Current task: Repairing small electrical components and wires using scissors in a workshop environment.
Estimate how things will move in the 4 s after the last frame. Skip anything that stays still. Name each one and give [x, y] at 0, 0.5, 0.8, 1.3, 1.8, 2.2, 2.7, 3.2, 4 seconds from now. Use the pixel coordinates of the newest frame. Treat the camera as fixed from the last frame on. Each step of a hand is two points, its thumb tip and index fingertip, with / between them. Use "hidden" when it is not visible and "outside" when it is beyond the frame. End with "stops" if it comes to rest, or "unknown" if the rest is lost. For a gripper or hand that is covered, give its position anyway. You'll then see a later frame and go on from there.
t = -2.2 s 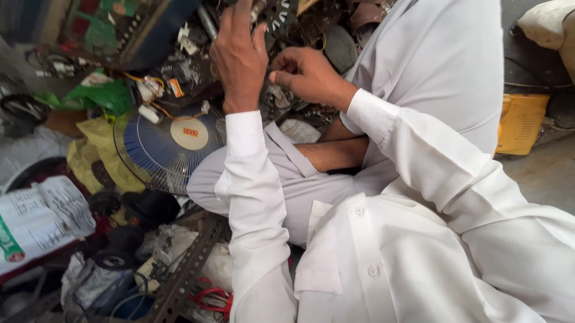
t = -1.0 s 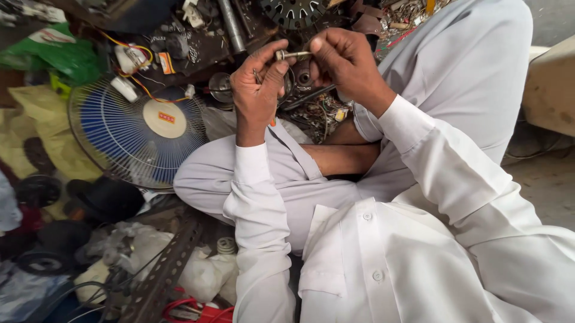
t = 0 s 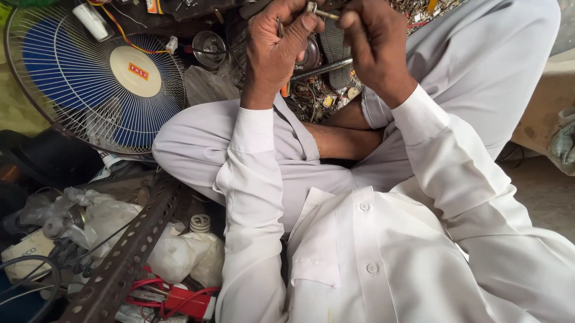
orange-handled scissors: [285, 88] [288, 91] [287, 92] [283, 92] [278, 91] [275, 91] [277, 93] [268, 105] [248, 130]
thin metal shaft: [327, 14] [333, 18] [333, 22] [345, 40] [332, 55] [294, 35] [303, 36] [313, 26] [328, 10]
small white plastic gear: [311, 8] [320, 12] [323, 12] [333, 28] [324, 48] [311, 39] [294, 28] [291, 39] [230, 95]
left hand: [311, 15]/[317, 3] [322, 23]/[325, 3] [326, 27]/[326, 2] [339, 33]/[349, 22] [328, 55]/[333, 47] [287, 25]/[291, 19] [292, 35]/[292, 14] [301, 43]/[290, 19] [224, 110]/[237, 83]
right hand: [344, 14]/[347, 24] [341, 23]/[338, 28] [342, 30]/[341, 48] [354, 49]/[351, 60] [341, 60]/[338, 79] [304, 47]/[311, 44] [317, 42]/[308, 56] [316, 51]/[312, 49] [338, 27]/[335, 31]

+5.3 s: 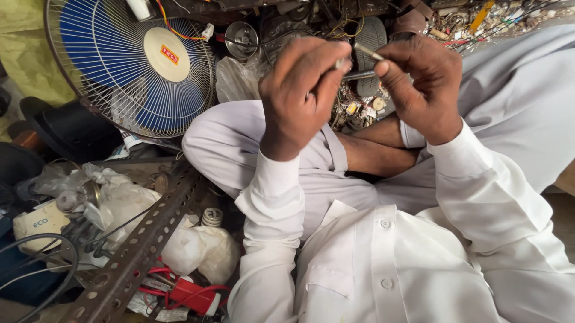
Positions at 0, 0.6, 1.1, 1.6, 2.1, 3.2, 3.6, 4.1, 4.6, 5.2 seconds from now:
orange-handled scissors: hidden [280, 56] [323, 70] [360, 82] [408, 35] outside outside outside outside outside
thin metal shaft: [369, 53] [359, 54] [365, 48] outside hidden hidden hidden hidden hidden hidden
left hand: [350, 63]/[345, 47] [338, 49]/[350, 34] [355, 47]/[359, 33] [393, 8]/outside outside outside [306, 86]/[293, 64] [316, 93]/[304, 74] [312, 86]/[300, 67] [311, 85]/[305, 71]
right hand: [378, 64]/[380, 62] [367, 65]/[376, 66] [382, 49]/[382, 55] [408, 8]/[403, 6] outside outside outside outside [409, 31]/[416, 13] [337, 96]/[337, 76]

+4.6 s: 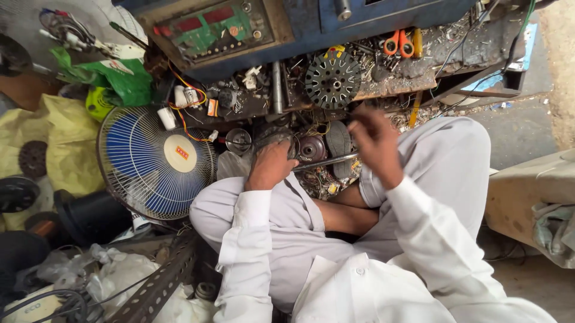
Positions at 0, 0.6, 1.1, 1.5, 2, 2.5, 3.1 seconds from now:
left hand: [296, 162]/[286, 149] [296, 163]/[290, 153] [309, 157]/[300, 148] [307, 156]/[298, 147] [296, 158]/[287, 148] [293, 159]/[283, 148] [303, 150]/[295, 144]
right hand: [355, 121]/[357, 111] [316, 167]/[314, 154] [320, 179]/[317, 168] [321, 187]/[318, 178] [320, 184]/[319, 183] [313, 180]/[320, 182] [328, 178]/[329, 175]

